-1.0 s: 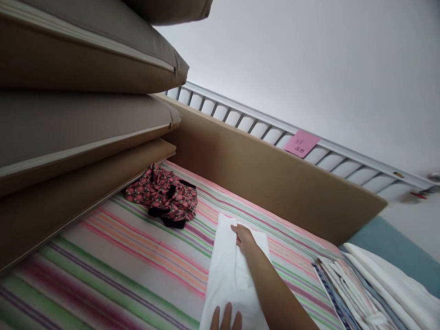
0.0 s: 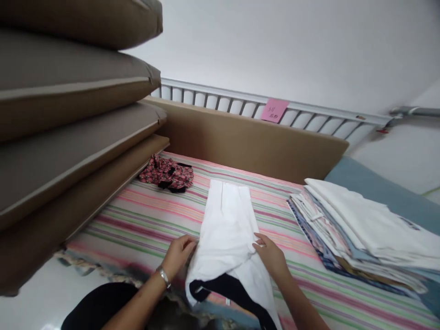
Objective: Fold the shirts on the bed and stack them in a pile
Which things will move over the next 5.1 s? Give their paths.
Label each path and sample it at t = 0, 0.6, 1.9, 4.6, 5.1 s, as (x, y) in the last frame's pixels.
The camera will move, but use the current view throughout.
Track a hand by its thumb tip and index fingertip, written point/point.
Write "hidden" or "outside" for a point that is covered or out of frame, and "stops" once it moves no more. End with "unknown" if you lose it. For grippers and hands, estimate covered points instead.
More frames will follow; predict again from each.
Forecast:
white shirt with black collar: (230, 243) (234, 252) (236, 242) (236, 231) (236, 238)
left hand: (195, 244)/(198, 246) (193, 284)/(192, 281) (196, 283)/(204, 283) (217, 206)/(216, 215) (219, 224)/(213, 224)
right hand: (255, 244)/(253, 236) (256, 238)/(248, 227) (223, 273)/(220, 273) (254, 217)/(247, 223) unknown

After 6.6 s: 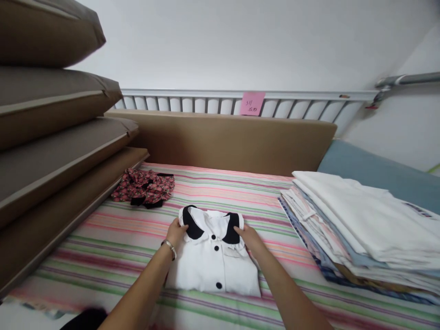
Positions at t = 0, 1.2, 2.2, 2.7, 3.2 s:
white shirt with black collar: (213, 253) (215, 264) (210, 260) (208, 255) (207, 257)
left hand: (194, 221)/(188, 217) (178, 278)/(181, 265) (221, 291)/(224, 278) unknown
right hand: (234, 225)/(234, 225) (259, 284)/(254, 275) (208, 223)/(206, 220) (204, 222)/(207, 224) (198, 220)/(201, 221)

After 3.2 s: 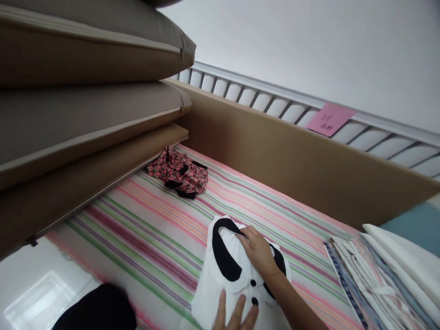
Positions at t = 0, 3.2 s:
white shirt with black collar: (237, 280) outside
left hand: outside/(263, 318) (432, 243)/(406, 238)

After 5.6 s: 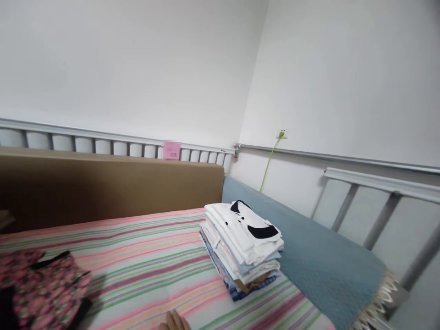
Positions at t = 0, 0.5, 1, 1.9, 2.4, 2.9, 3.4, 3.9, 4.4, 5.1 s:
pink patterned shirt with black trim: (41, 289) outside outside outside outside outside outside (141, 160) (114, 329) outside

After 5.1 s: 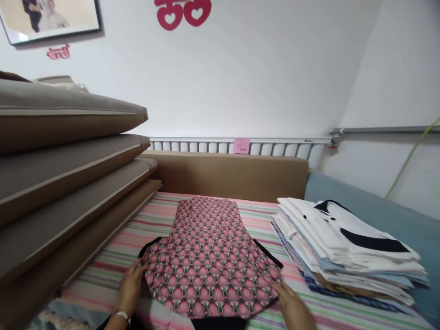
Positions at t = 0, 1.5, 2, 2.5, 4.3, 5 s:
pink patterned shirt with black trim: (210, 258) (214, 252) (212, 261) (211, 273) (209, 237) (206, 234)
left hand: (140, 271)/(148, 266) (174, 218)/(173, 217) (165, 249)/(161, 253) (148, 270)/(148, 270) (174, 244)/(176, 234) (175, 247)/(176, 236)
right hand: (280, 294)/(269, 282) (285, 266)/(286, 268) (295, 277)/(301, 279) (294, 291)/(299, 281) (241, 213)/(244, 220) (209, 218)/(211, 213)

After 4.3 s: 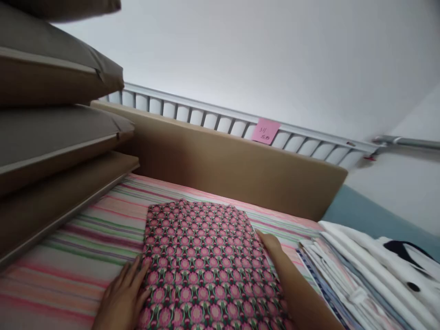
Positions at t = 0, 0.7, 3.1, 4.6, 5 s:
pink patterned shirt with black trim: (206, 270) (203, 268) (224, 290) outside outside
left hand: (143, 287)/(148, 262) (142, 298)/(150, 268) outside/(214, 320) outside outside
right hand: (255, 229)/(258, 241) (208, 233)/(210, 223) (206, 233)/(206, 222) outside unknown

